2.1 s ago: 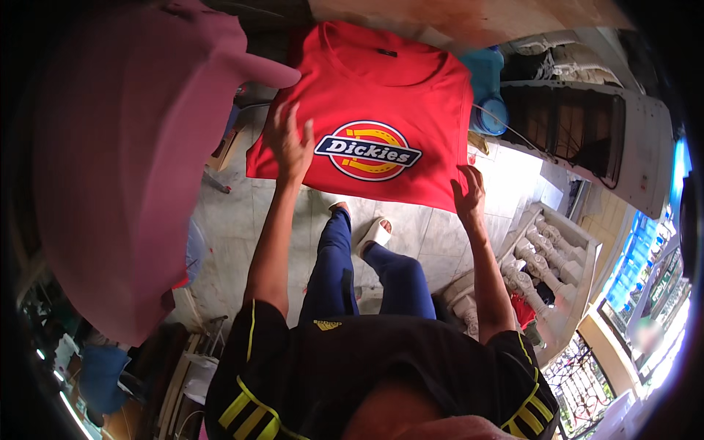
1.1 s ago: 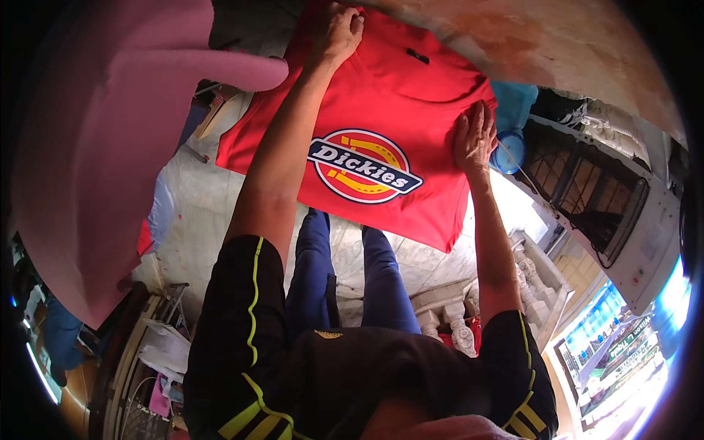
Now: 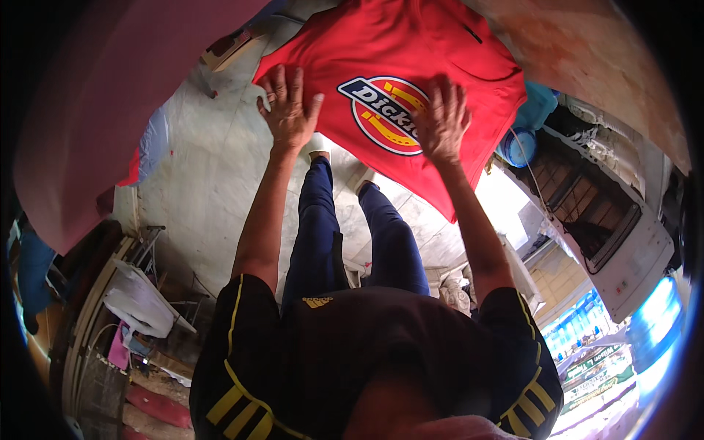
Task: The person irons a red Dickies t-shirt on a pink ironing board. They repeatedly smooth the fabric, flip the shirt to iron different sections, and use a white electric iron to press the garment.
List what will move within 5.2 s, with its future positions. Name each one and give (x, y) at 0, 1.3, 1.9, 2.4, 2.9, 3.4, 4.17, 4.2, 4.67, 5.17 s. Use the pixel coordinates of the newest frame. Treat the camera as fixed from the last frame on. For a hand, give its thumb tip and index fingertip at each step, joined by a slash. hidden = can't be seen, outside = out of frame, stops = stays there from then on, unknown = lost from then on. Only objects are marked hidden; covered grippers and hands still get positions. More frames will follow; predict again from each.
red Dickies sleeveless shirt: (132, 167) (132, 167) (132, 167) (132, 167) (114, 129) (111, 133) (106, 280) (107, 286) (118, 307) hidden
left hand: (323, 96)/(300, 68) (263, 232)/(261, 226) (176, 198)/(178, 193) (128, 172)/(132, 169) (128, 153)/(131, 154) (119, 149)/(125, 148) (80, 277)/(79, 272) (80, 283)/(79, 276) (140, 299)/(119, 298) (55, 293)/(52, 285)
right hand: (413, 111)/(434, 81) (282, 198)/(279, 185) (41, 204)/(39, 203) (37, 179)/(30, 167) unknown

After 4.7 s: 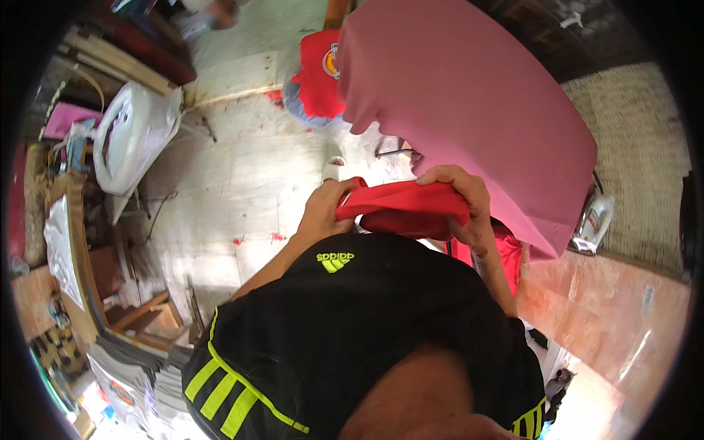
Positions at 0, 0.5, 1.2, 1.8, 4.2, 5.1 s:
red Dickies sleeveless shirt: (401, 207) (508, 136) (482, 79) (486, 86) (464, 73) (256, 76)
left hand: (353, 208)/(355, 183) (358, 71)/(366, 68) (386, 72)/(395, 53) (387, 80)/(390, 54) unknown
right hand: (432, 202)/(423, 179) (641, 159)/(640, 142) (531, 180)/(536, 170) (545, 159)/(539, 155) unknown

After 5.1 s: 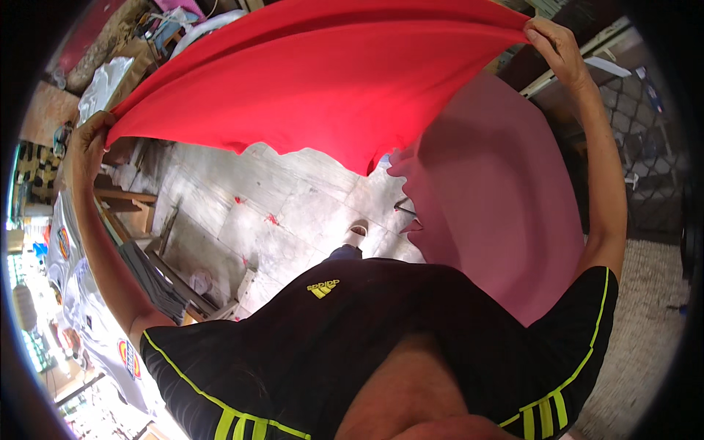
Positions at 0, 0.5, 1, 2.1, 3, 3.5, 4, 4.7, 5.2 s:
red Dickies sleeveless shirt: (336, 82) (324, 96) (274, 42) (345, 43) (498, 195) (523, 233) (500, 220) (520, 230) (523, 236)
left hand: (105, 125)/(113, 125) (185, 150)/(177, 150) (134, 124)/(127, 117) (185, 58)/(184, 46) (494, 297)/(510, 299) (508, 326)/(521, 327) (507, 299)/(525, 289) (475, 187)/(474, 175) (468, 179)/(469, 169)
right hand: (535, 37)/(532, 33) (453, 21)/(452, 19) outside outside (603, 249)/(599, 241) (611, 250)/(622, 249) (563, 280)/(575, 274) (519, 346)/(519, 349) (517, 351)/(519, 353)

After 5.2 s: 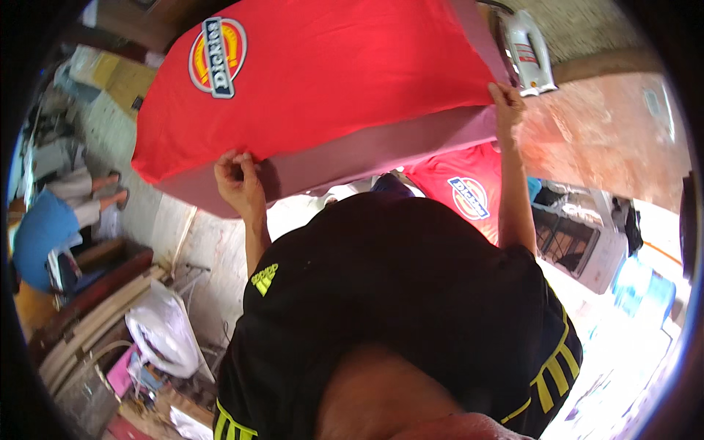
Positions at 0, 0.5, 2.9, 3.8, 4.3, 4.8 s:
red Dickies sleeveless shirt: (324, 71) (311, 70) outside (354, 47) (384, 46) (414, 61)
right hand: (491, 85)/(495, 81) (501, 57)/(502, 54) unknown

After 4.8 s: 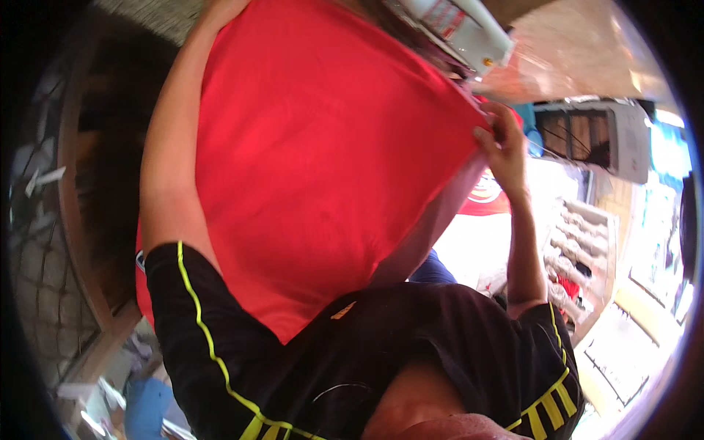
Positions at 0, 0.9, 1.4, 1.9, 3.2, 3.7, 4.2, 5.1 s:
red Dickies sleeveless shirt: (319, 154) (284, 245) (283, 281) (235, 306) (224, 328) (229, 355) (231, 349) (241, 289)
left hand: outside (346, 274)/(302, 259) (313, 336)/(302, 342) (245, 374)/(233, 381) (223, 378)/(219, 378) (238, 374)/(227, 387) (238, 387)/(233, 388) (241, 381)/(235, 379)
right hand: (473, 130)/(477, 103) (356, 123)/(331, 86) (350, 166)/(324, 147) (313, 321)/(301, 324) (167, 347)/(166, 353) (211, 382)/(209, 383) (214, 374)/(207, 382) (316, 324)/(303, 330)

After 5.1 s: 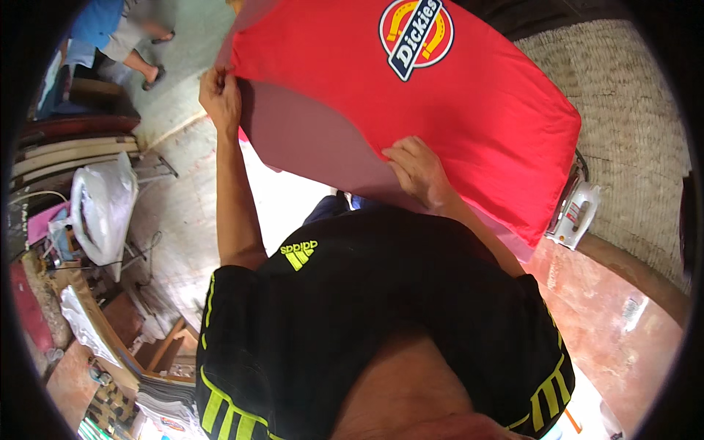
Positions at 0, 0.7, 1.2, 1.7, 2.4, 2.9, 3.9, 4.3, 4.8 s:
red Dickies sleeveless shirt: (445, 99) (428, 100) (454, 111) (465, 138) (462, 125) (458, 108) (443, 97) (441, 106) (450, 115)
left hand: (228, 76)/(231, 68) (235, 52)/(225, 57) (424, 121)/(436, 88) (434, 187)/(447, 168) (418, 135)/(402, 93) (277, 53)/(250, 44) (238, 51)/(224, 56) (241, 55)/(237, 51) (402, 164)/(408, 119)
right hand: (390, 164)/(387, 152) (446, 143)/(451, 131) (542, 132)/(558, 130) (487, 174)/(508, 154) (506, 180)/(525, 165) (511, 186)/(534, 173) (515, 192)/(536, 177) (514, 191)/(536, 176) (511, 187)/(536, 175)

